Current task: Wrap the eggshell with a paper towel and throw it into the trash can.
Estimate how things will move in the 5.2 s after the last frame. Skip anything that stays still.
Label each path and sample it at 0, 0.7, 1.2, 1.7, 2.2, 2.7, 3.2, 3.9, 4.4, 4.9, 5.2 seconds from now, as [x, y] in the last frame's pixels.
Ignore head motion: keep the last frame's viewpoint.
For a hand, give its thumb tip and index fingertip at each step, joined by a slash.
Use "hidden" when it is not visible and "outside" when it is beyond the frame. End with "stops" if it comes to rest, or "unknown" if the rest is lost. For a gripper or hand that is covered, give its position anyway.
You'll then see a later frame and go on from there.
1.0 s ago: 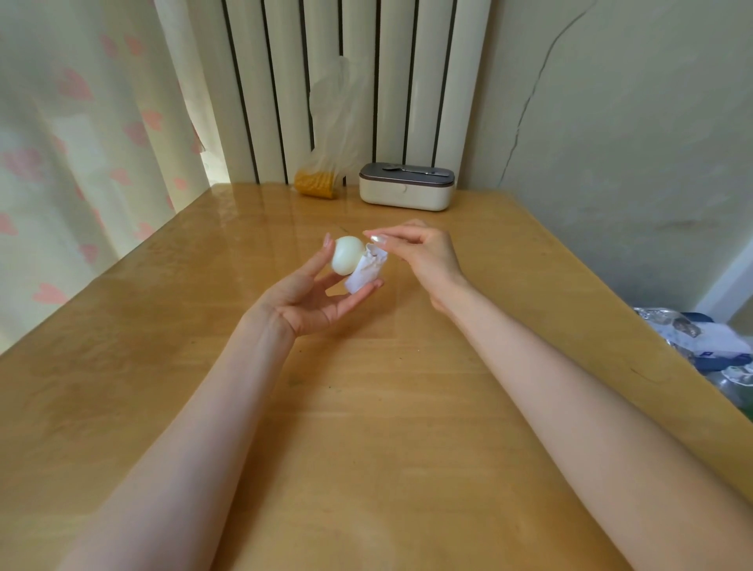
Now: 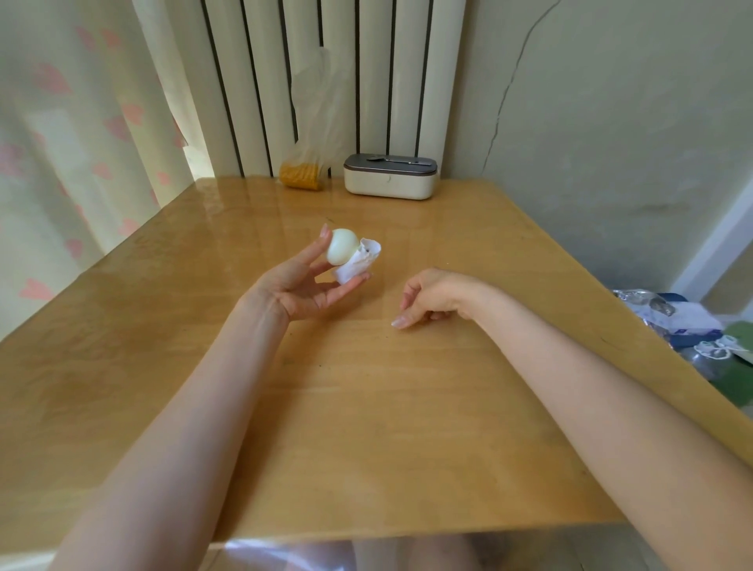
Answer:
peeled white egg: [342, 246] [344, 250] [342, 249] [346, 250] [349, 251] [352, 253] [343, 248] [344, 250] [343, 248] [357, 255] [357, 253]
white paper towel bundle with eggshell: [359, 260] [359, 266] [358, 264] [362, 265] [368, 265] [369, 267] [361, 262] [361, 265] [361, 263] [373, 270] [376, 267]
left hand: [339, 228]/[357, 256] [342, 233]/[359, 260] [339, 232]/[358, 258] [341, 233]/[363, 260] [343, 232]/[369, 262] [346, 235]/[368, 265] [337, 232]/[361, 261] [341, 234]/[363, 262] [340, 232]/[360, 258] [354, 238]/[375, 265] [351, 234]/[377, 264]
right hand: [387, 328]/[402, 310] [394, 329]/[402, 318] [401, 313]/[409, 311] [389, 301]/[394, 297] [372, 238]/[367, 233] [401, 333]/[414, 317] [392, 323]/[409, 315] [392, 332]/[405, 317] [405, 318]/[411, 312] [395, 245]/[405, 251] [384, 234]/[382, 234]

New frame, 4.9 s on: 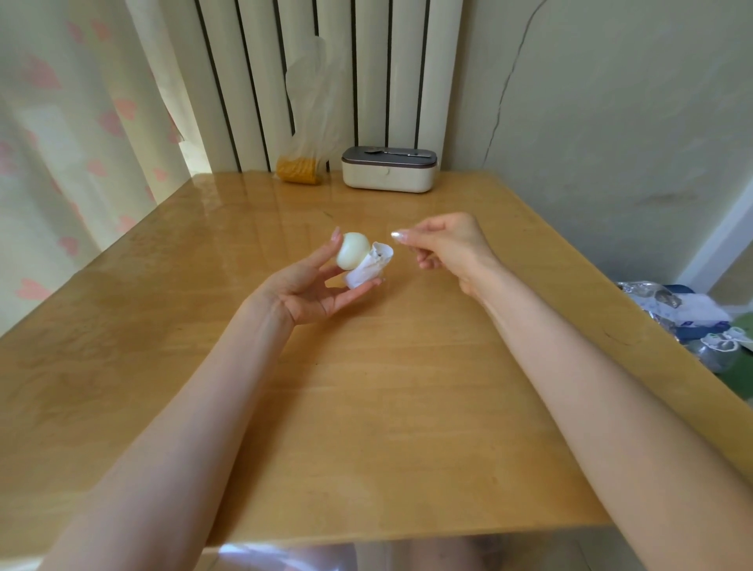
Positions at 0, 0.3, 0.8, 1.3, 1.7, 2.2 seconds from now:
peeled white egg: [353, 250] [354, 248] [368, 246] [472, 249] [639, 267] outside
white paper towel bundle with eggshell: [369, 265] [373, 262] [389, 266] [498, 278] [670, 321] outside
left hand: [349, 232]/[372, 260] [346, 228]/[374, 259] [363, 225]/[391, 257] [485, 233]/[474, 261] [663, 259]/[633, 269] outside
right hand: [392, 239]/[403, 245] [381, 228]/[379, 228] [387, 254]/[385, 237] [507, 275]/[497, 261] [685, 323]/[674, 306] outside

